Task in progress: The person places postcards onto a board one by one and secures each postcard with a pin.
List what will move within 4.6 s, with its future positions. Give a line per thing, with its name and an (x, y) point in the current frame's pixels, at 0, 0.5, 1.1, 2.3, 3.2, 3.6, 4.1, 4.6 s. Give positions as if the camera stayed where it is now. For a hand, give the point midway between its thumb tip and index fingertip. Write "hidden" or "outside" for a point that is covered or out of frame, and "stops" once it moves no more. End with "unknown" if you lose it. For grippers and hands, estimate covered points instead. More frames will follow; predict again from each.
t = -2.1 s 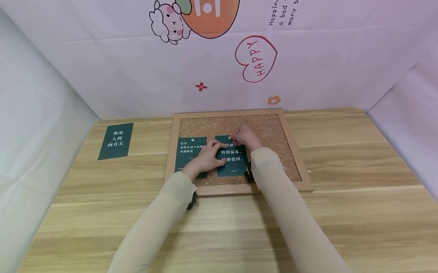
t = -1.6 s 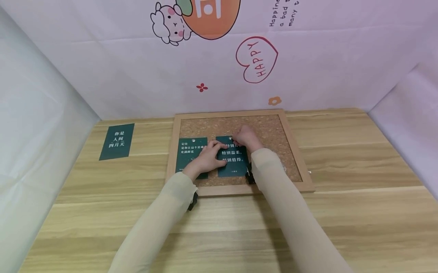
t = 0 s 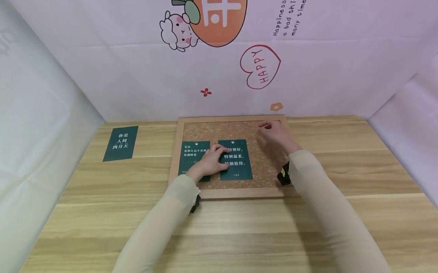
right hand: (263, 128) (283, 128) (288, 137) stops

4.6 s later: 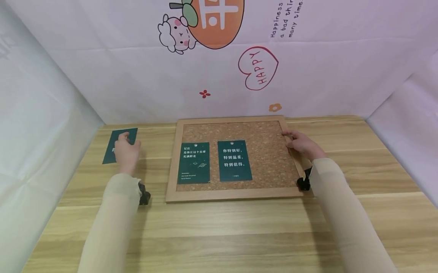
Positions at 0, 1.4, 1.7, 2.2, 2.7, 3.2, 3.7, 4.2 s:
dark green postcard reading 你是人间四月天: (120, 146) (121, 145) (121, 145) (123, 145) (124, 145) (127, 147) (131, 145) (141, 141)
left hand: (136, 137) (120, 153) (122, 154) (124, 157) (125, 158) (126, 158) (131, 150) (138, 141)

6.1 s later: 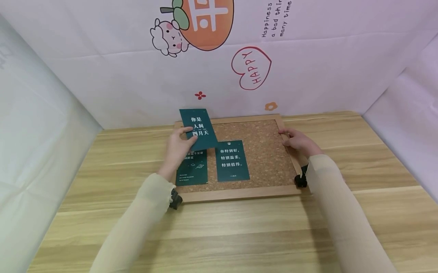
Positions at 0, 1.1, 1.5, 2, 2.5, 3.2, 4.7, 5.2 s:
dark green postcard reading 你是人间四月天: (198, 129) (230, 143) (240, 143) (252, 146) (260, 150) (266, 153) (270, 154) (270, 154)
left hand: (200, 132) (228, 141) (236, 142) (248, 147) (258, 152) (265, 155) (271, 158) (271, 158)

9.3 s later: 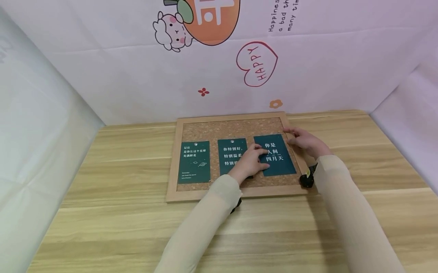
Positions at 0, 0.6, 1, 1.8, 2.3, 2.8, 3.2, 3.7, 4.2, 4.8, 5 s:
small metal pushpin: hidden hidden (313, 175) (313, 175) (313, 175) (312, 174) (313, 175) (312, 173) (312, 171) (309, 166) (311, 165)
right hand: (290, 135) (291, 135) (302, 137) (314, 157) (313, 167) (314, 172) (314, 175) (314, 174) (314, 171) (314, 165) (316, 165)

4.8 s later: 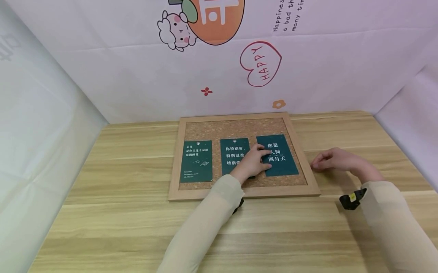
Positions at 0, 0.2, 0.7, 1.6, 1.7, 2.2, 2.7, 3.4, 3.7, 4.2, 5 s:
small metal pushpin: (312, 167) (314, 166) (315, 163) (308, 151) (307, 148) (300, 144) (294, 139) (279, 136) (274, 135) (271, 136) (269, 137)
right hand: (317, 166) (318, 166) (319, 162) (312, 149) (310, 147) (303, 142) (295, 138) (283, 133) (279, 132) (276, 133) (275, 134)

